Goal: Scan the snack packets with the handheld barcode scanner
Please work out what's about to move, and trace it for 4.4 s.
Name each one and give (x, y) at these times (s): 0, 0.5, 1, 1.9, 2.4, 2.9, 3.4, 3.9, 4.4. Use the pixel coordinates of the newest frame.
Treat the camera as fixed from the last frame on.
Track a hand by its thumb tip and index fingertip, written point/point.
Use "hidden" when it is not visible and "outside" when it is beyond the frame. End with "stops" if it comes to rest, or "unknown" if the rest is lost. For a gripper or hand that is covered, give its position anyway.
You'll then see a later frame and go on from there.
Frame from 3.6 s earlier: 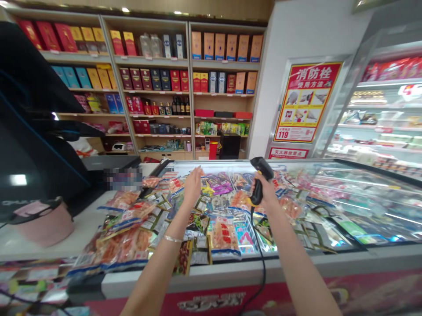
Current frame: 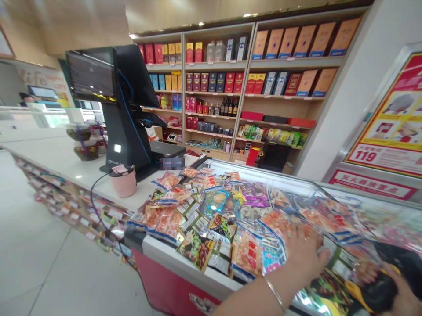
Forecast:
clear orange snack packet with red label: (247, 252) (247, 252) (241, 242) (226, 179) (227, 178) (229, 178) (225, 178) (231, 180) (231, 180)
left hand: (332, 252)/(317, 230) (310, 224)/(296, 202) (240, 234)/(238, 223) (229, 185)/(227, 184) (231, 187)/(228, 186) (224, 188)/(222, 189) (221, 184)/(226, 183) (229, 187)/(236, 185) (229, 187)/(236, 187)

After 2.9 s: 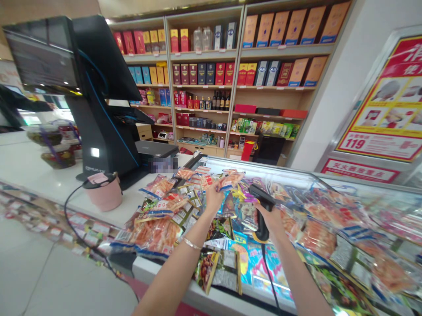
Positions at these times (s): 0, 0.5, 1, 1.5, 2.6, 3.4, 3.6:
left hand: (224, 190)/(223, 192) (221, 186)/(227, 185) (231, 190)/(238, 187) (231, 190)/(238, 189) (231, 191)/(236, 191) (227, 188)/(234, 184) (228, 189)/(234, 184)

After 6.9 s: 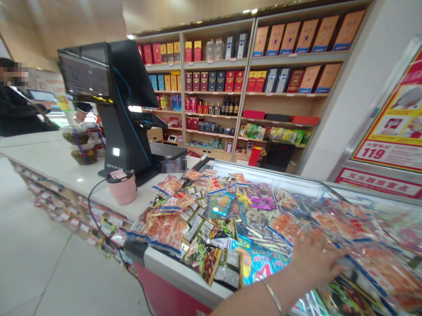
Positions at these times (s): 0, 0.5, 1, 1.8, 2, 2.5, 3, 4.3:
black handheld barcode scanner: hidden hidden (321, 228) (255, 216) stops
dark green gold-edged snack packet: hidden hidden hidden (193, 213) (193, 213) (195, 216) (230, 207) (223, 183)
left hand: (351, 269)/(350, 246) (346, 262)/(345, 240) (227, 180)/(226, 178) (218, 199)/(220, 192) (220, 196)/(218, 187) (226, 210)/(214, 197) (232, 196)/(227, 196) (224, 185)/(225, 181)

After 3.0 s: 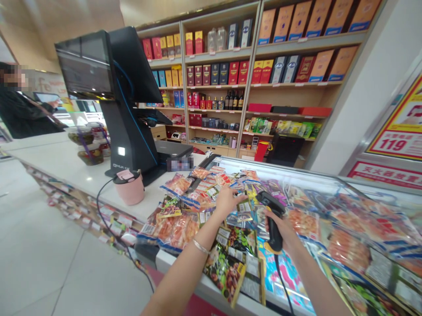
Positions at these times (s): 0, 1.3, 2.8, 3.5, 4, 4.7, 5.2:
black handheld barcode scanner: (273, 217) (275, 217) hidden outside (341, 223) (285, 222) (280, 212)
dark green gold-edged snack packet: (243, 207) (236, 182) (352, 248) (350, 250) hidden hidden hidden
dark green gold-edged snack packet: hidden hidden (216, 196) (216, 196) (223, 196) (234, 197) (235, 192)
left hand: (245, 195)/(238, 195) (237, 184)/(238, 179) (346, 251)/(324, 221) (343, 241)/(323, 215) (223, 187)/(218, 179) (235, 189)/(229, 184) (232, 183)/(229, 179)

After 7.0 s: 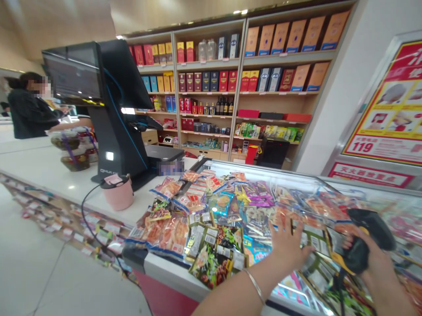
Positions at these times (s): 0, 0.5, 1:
left hand: (311, 245)/(301, 220) (304, 236)/(303, 221) (278, 207)/(272, 198)

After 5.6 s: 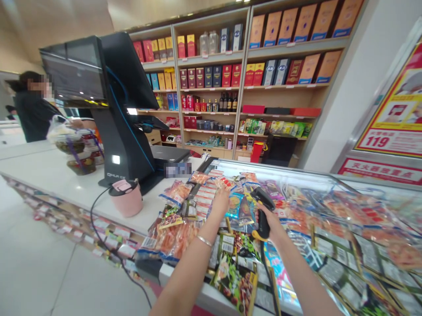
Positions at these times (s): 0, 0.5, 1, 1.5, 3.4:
left hand: (228, 199)/(230, 190) (226, 198)/(227, 197) (230, 197)/(227, 199) (233, 201)/(233, 195) unknown

